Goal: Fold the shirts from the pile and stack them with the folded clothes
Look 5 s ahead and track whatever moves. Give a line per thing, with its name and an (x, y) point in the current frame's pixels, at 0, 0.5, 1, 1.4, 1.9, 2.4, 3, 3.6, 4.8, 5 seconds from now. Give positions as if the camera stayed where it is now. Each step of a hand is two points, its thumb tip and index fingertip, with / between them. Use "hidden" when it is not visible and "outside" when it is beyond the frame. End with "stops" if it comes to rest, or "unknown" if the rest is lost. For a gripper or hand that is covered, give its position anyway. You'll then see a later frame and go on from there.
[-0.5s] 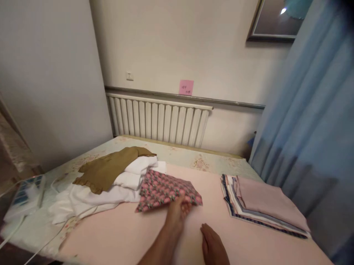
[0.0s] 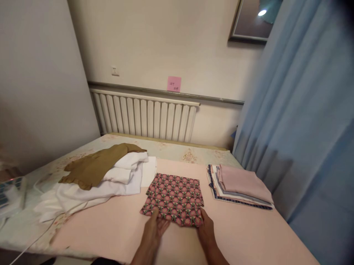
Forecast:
pink patterned shirt with black collar: (174, 199) (176, 203) (180, 211) (179, 213) (177, 220) (180, 221) (180, 168) (175, 200) (185, 203) (186, 208)
left hand: (160, 208)/(161, 209) (153, 213)/(152, 213) (144, 219)/(146, 216) (144, 221)/(147, 217) (145, 221)/(146, 216) (144, 222)/(147, 219) (146, 222)/(148, 218) (145, 221)/(148, 222) (152, 227)/(153, 232) (155, 231)/(154, 236)
right hand: (197, 211)/(194, 207) (198, 217)/(195, 210) (208, 202)/(205, 197) (188, 183)/(185, 182) (181, 222)/(180, 224) (185, 197)/(185, 193) (186, 156)/(185, 157) (177, 232)/(177, 229) (223, 217)/(220, 207) (225, 231)/(221, 221)

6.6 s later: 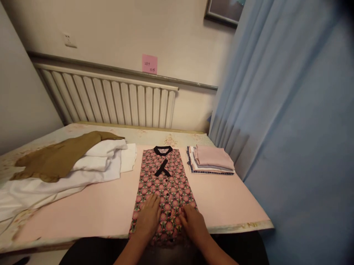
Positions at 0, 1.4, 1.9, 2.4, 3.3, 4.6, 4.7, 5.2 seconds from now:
left hand: (158, 208)/(160, 199) (159, 208)/(162, 197) (158, 209)/(162, 197) (158, 209)/(161, 198) (158, 210)/(162, 198) (152, 184)/(148, 176) (153, 184)/(149, 175) (153, 188)/(149, 179)
right hand: (184, 214)/(183, 215) (183, 215)/(179, 204) (180, 199)/(177, 193) (180, 185)/(178, 178) (178, 187)/(179, 178) (178, 192)/(179, 182) stops

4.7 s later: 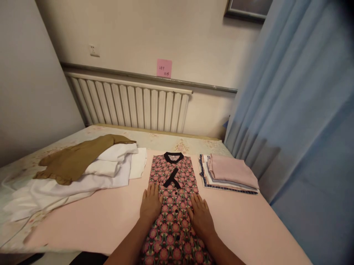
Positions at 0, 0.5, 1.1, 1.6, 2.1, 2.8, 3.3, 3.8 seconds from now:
left hand: (161, 195)/(158, 184) (161, 200)/(158, 189) (162, 213)/(158, 199) (161, 219)/(158, 205) (161, 225)/(159, 209) (161, 231)/(160, 214) (160, 233)/(160, 215) (160, 234)/(160, 217)

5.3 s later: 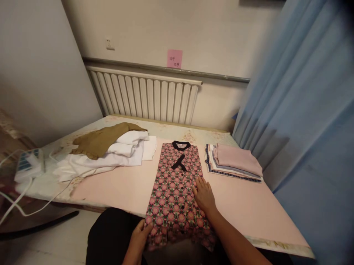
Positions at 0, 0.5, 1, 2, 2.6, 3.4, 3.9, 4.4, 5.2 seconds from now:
left hand: (155, 221)/(154, 221) (155, 224)/(155, 220) (153, 219)/(156, 220) (157, 222)/(157, 219) (154, 218)/(158, 218) (156, 220)/(157, 218) (149, 217)/(149, 210) (169, 193)/(169, 182) (169, 180)/(169, 172)

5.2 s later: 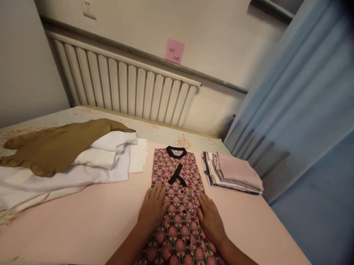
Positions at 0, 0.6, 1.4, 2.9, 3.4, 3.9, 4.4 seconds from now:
pink patterned shirt with black collar: (178, 205) (178, 205) (178, 205) (178, 198) (177, 190) (177, 188) (176, 193)
left hand: (167, 200)/(166, 188) (152, 190)/(155, 185) (151, 188)/(152, 186) (155, 201)/(157, 192) (153, 190)/(154, 183) (154, 187)/(155, 183) (155, 188)/(156, 186)

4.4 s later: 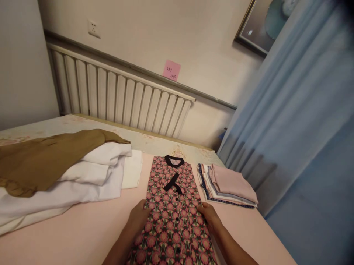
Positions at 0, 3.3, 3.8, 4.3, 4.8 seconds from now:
pink patterned shirt with black collar: (173, 211) (183, 253) (179, 251) (181, 251) (180, 254)
left hand: (150, 205)/(151, 204) outside outside outside outside

